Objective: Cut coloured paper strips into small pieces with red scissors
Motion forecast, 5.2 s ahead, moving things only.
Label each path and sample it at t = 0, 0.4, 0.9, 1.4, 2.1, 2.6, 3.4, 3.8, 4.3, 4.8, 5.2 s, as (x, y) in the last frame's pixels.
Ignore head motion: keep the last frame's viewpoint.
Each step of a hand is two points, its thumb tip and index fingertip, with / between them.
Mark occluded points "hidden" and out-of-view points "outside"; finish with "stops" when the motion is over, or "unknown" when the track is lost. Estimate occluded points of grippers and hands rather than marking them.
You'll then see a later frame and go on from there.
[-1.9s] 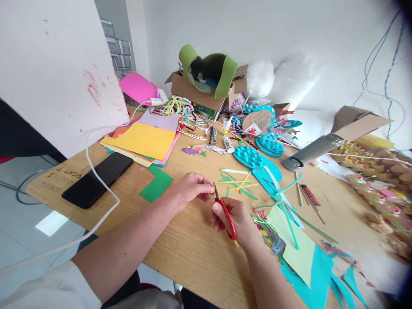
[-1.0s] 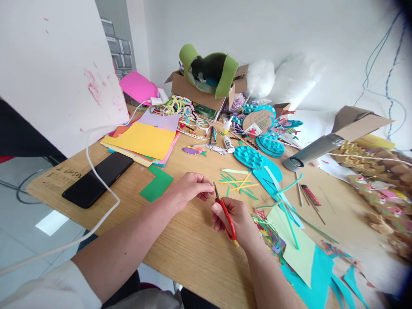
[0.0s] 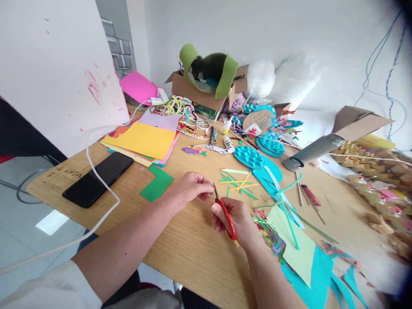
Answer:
red scissors: (225, 211) (225, 211) (225, 210) (225, 210) (237, 205) (225, 206) (216, 208) (217, 217) (216, 212) (247, 205) (244, 205)
wide yellow paper strip: hidden hidden hidden hidden hidden (230, 198) (222, 207) (224, 201) (221, 189) (206, 172) (217, 184)
left hand: (216, 190)/(213, 190) (217, 189)/(215, 190) (216, 189)/(214, 190) (216, 190)/(214, 190) (192, 181)/(194, 184) (203, 169)/(208, 161) (226, 225)/(231, 203) (223, 208)/(226, 209) (218, 190)/(219, 192) (207, 171)/(205, 173) (220, 183)/(214, 187)
right hand: (208, 205)/(216, 215) (209, 204)/(216, 214) (208, 205)/(215, 214) (207, 206)/(216, 215) (222, 194)/(226, 207) (218, 195)/(229, 207) (226, 207)/(224, 205) (225, 206)/(224, 206) (219, 203)/(223, 207) (231, 191)/(237, 201) (223, 198)/(231, 194)

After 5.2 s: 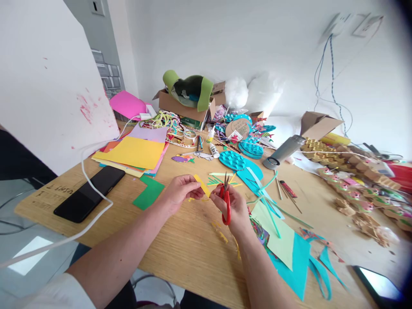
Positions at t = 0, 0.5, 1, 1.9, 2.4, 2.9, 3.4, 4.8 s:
red scissors: (226, 201) (226, 199) (211, 207) stops
wide yellow paper strip: (202, 185) (201, 183) (190, 172) (195, 177) (192, 178) (193, 179) stops
left hand: (204, 184)/(200, 189) (208, 192)/(205, 195) (196, 177)/(194, 179) (203, 185)/(201, 188) (203, 185)/(202, 188) (204, 187)/(203, 188) stops
right hand: (208, 197)/(215, 193) (211, 192)/(214, 192) (198, 204)/(206, 211) stops

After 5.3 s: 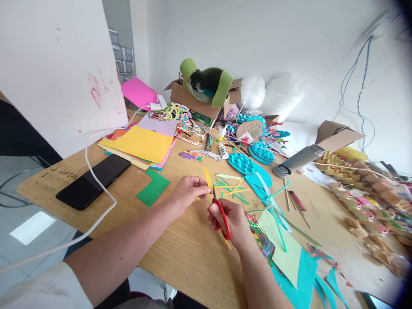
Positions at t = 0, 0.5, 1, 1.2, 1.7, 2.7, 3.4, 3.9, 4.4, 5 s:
wide yellow paper strip: (208, 178) (208, 178) (209, 179) (211, 178) (212, 178) (218, 181) (218, 181) (218, 182) (222, 184) (224, 189)

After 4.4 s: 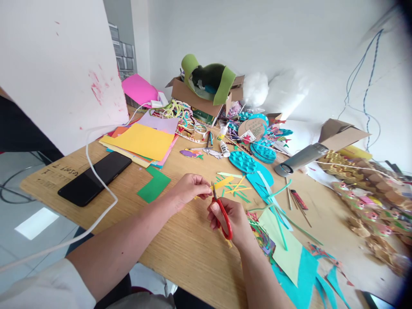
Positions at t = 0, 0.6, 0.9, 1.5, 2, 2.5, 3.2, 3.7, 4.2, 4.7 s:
wide yellow paper strip: (223, 182) (225, 187) (225, 188) (224, 197) (224, 197) (223, 203) (221, 201) (212, 186) stops

